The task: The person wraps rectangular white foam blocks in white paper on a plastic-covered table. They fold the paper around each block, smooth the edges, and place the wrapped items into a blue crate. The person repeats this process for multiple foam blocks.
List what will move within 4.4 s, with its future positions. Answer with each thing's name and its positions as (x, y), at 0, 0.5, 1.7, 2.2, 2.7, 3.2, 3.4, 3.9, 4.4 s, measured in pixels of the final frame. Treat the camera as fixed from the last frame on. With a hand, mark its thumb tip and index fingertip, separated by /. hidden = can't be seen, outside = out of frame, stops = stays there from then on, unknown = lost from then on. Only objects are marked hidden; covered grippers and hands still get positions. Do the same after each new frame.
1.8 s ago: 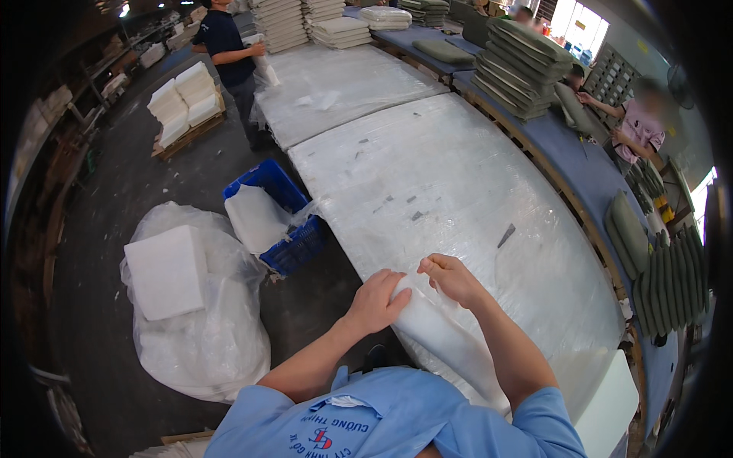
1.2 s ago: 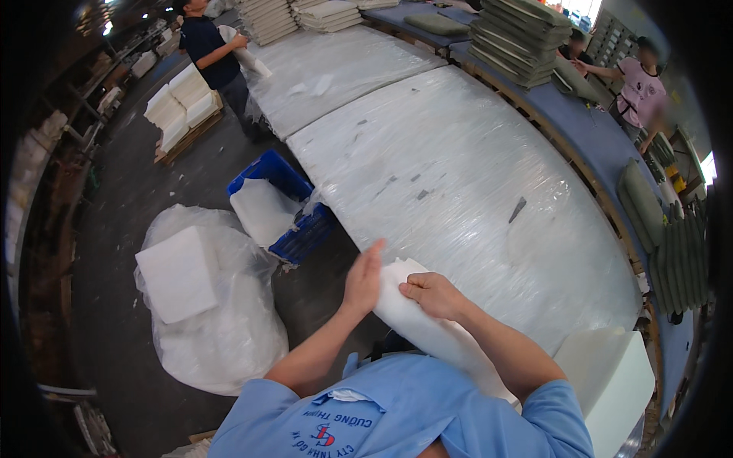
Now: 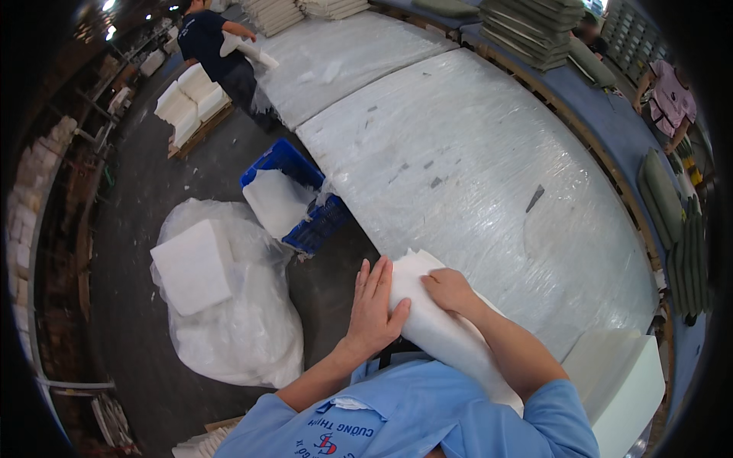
white foam cushion wrapped in batting: (447, 330) (450, 330) (444, 332) (452, 332) (484, 334) (477, 338) (467, 334) (459, 319) (518, 327)
left hand: (406, 303)/(387, 264) (410, 300)/(386, 255) (406, 304)/(373, 251) (407, 303)/(408, 266) (424, 293)/(436, 279) (408, 271)/(412, 265) (407, 262)/(411, 264) (385, 250)/(404, 244) (497, 215)/(512, 245)
right hand: (417, 279)/(424, 286) (397, 276)/(404, 285) (408, 258)/(406, 269) (435, 256)/(436, 273) (600, 290)/(591, 308) (535, 359)/(528, 372) (520, 357)/(517, 371) (539, 372)/(534, 369) (545, 393)/(541, 377)

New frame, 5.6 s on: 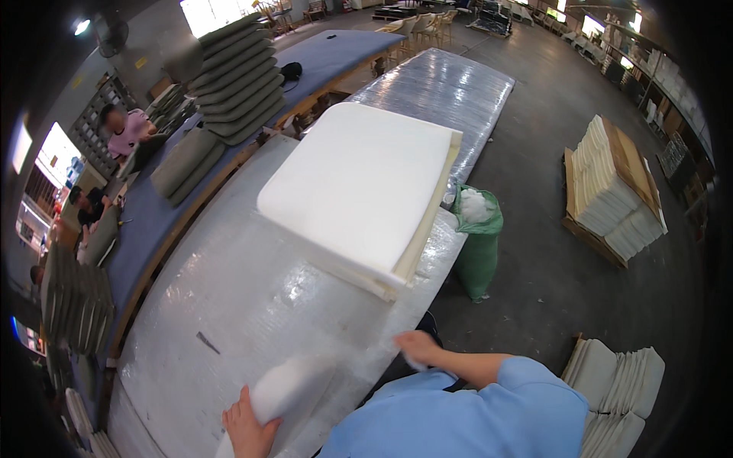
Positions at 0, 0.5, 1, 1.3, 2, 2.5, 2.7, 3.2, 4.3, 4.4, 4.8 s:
white foam cushion wrapped in batting: (292, 395) (298, 401) (303, 407) (307, 411) (276, 447) (270, 445) (260, 447) (263, 433) (280, 403) (273, 399) (285, 396)
small white batting scrap: (415, 360) (467, 208) (478, 218) hidden hidden hidden hidden hidden hidden hidden hidden
left hand: (277, 422)/(243, 391) (282, 423)/(254, 405) (299, 430)/(270, 422) (303, 446)/(269, 428) (310, 418)/(267, 390) (310, 406)/(258, 375) (289, 407)/(237, 386) outside/(219, 449) (230, 449)/(234, 434) (219, 445)/(224, 431) (226, 434)/(240, 423)
right hand: (392, 338)/(395, 342) (478, 183)/(477, 187) (458, 225)/(455, 218) (453, 214)/(453, 214) (424, 306)/(419, 304) (286, 362)/(272, 354) (266, 368)/(263, 365) (270, 357)/(275, 353) (320, 327)/(313, 325) (310, 320)/(303, 319) (314, 315)/(307, 332)

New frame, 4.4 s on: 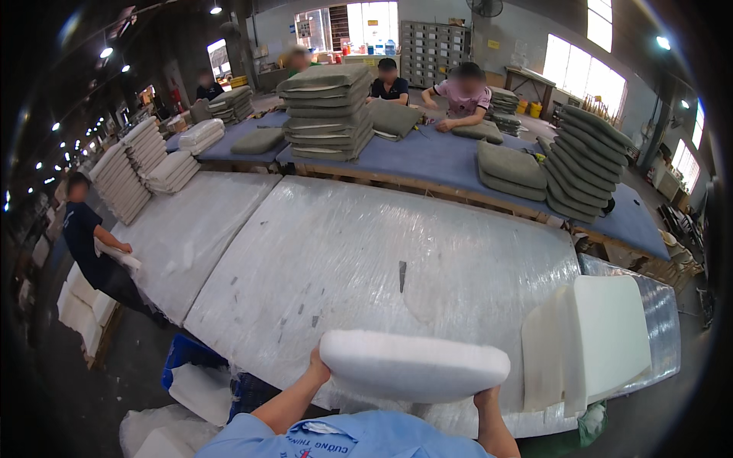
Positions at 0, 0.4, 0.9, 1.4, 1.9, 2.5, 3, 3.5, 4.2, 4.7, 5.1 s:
white foam cushion wrapped in batting: (412, 369) (415, 377) (413, 385) (422, 386) (410, 387) (409, 385) (409, 388) (411, 381) (410, 377) stops
left hand: (321, 330)/(341, 330) (334, 332)/(348, 340) (339, 348)/(335, 356) (365, 362)/(363, 367) (348, 387)/(345, 389) (337, 408)/(339, 416) (342, 375)/(342, 389) (342, 372)/(343, 384) (336, 445)/(335, 447) outside outside
right hand: (497, 364)/(487, 357) (502, 365)/(476, 365) (490, 365)/(480, 371) (487, 372)/(477, 375) (474, 387)/(466, 391) (468, 401)/(462, 405) (477, 385)/(463, 391) (479, 378)/(466, 386) (476, 382)/(468, 386) (421, 374)/(415, 370) outside/(355, 457)

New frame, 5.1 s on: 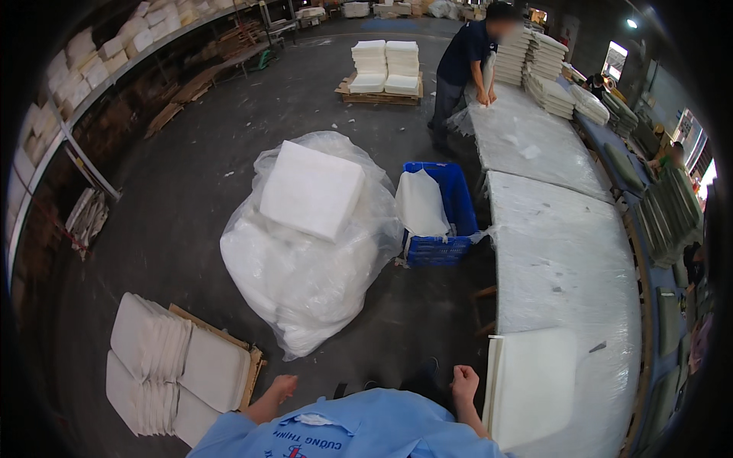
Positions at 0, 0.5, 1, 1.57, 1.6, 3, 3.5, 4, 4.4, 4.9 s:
off-white fabric cushion cover: (421, 203) (421, 203) (417, 205) (416, 203) (415, 204) (423, 338) (431, 442) (412, 420) (420, 406) (437, 396)
left hand: (300, 375)/(300, 382) (308, 373)/(307, 382) (335, 303)/(330, 313) (333, 310)/(330, 321) (332, 308)/(329, 318) (389, 359)/(409, 344) (415, 416)/(423, 415) (394, 439)/(401, 428) (448, 393)/(451, 396) (452, 389)/(456, 399)
right hand: (456, 365)/(454, 366) (428, 277)/(427, 280) (424, 240)/(424, 241) (430, 223)/(429, 225) (431, 218)/(431, 220) (445, 337)/(444, 335) (459, 449)/(475, 442) (435, 453)/(441, 447) (446, 439)/(464, 430) (428, 431)/(452, 425)

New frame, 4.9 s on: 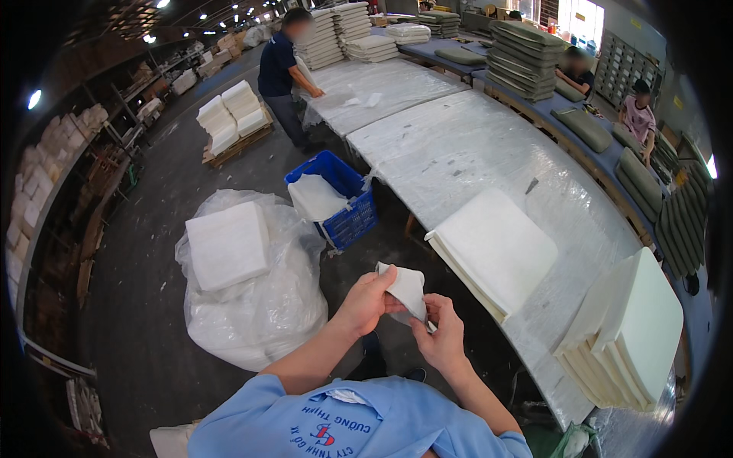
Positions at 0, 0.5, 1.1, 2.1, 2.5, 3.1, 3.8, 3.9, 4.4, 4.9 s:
off-white fabric cushion cover: (404, 295) (410, 291) (446, 293) (414, 330) (416, 320) (415, 331) (444, 319) (455, 319) (463, 349) (464, 355)
left hand: (390, 267)/(408, 276) (356, 241)/(379, 249) (425, 345)/(421, 300) (419, 304)/(423, 299) (414, 312)/(416, 311) (397, 303)/(399, 303) (492, 389)/(494, 383) (505, 407)/(505, 401) (424, 277)/(424, 271) (420, 297)/(423, 294)
right hand: (413, 319)/(425, 299) (426, 315)/(426, 320) (464, 259)/(461, 256) (421, 317)/(421, 302) (417, 318)/(414, 305) (442, 311)/(432, 317) (442, 317)/(437, 319) (445, 315)/(440, 319) (440, 292)/(434, 309) (429, 299)/(421, 307)

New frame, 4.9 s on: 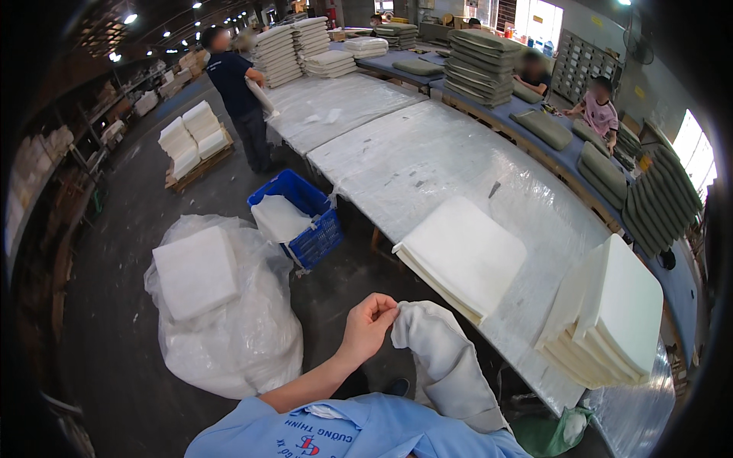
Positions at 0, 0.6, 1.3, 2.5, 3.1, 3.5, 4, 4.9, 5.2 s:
off-white fabric cushion cover: (447, 361) (460, 338) (432, 348) (413, 318) (420, 329) (442, 332) (451, 369) (430, 324) (405, 345)
left hand: (395, 311)/(398, 307) (423, 349)/(418, 294) (404, 312)/(404, 300) (361, 323)/(365, 321) (486, 368)/(467, 369) (468, 393)/(482, 381) (413, 313)/(416, 306) (457, 388)/(464, 368) (382, 314)/(385, 313)
right hand: (404, 311)/(398, 320) (440, 288)/(442, 286) (423, 348)/(425, 343) (490, 329)/(484, 331) (423, 345)/(418, 341) (421, 334)/(416, 330) (409, 347)/(406, 337) (411, 335)/(405, 329) (395, 341)/(390, 339)

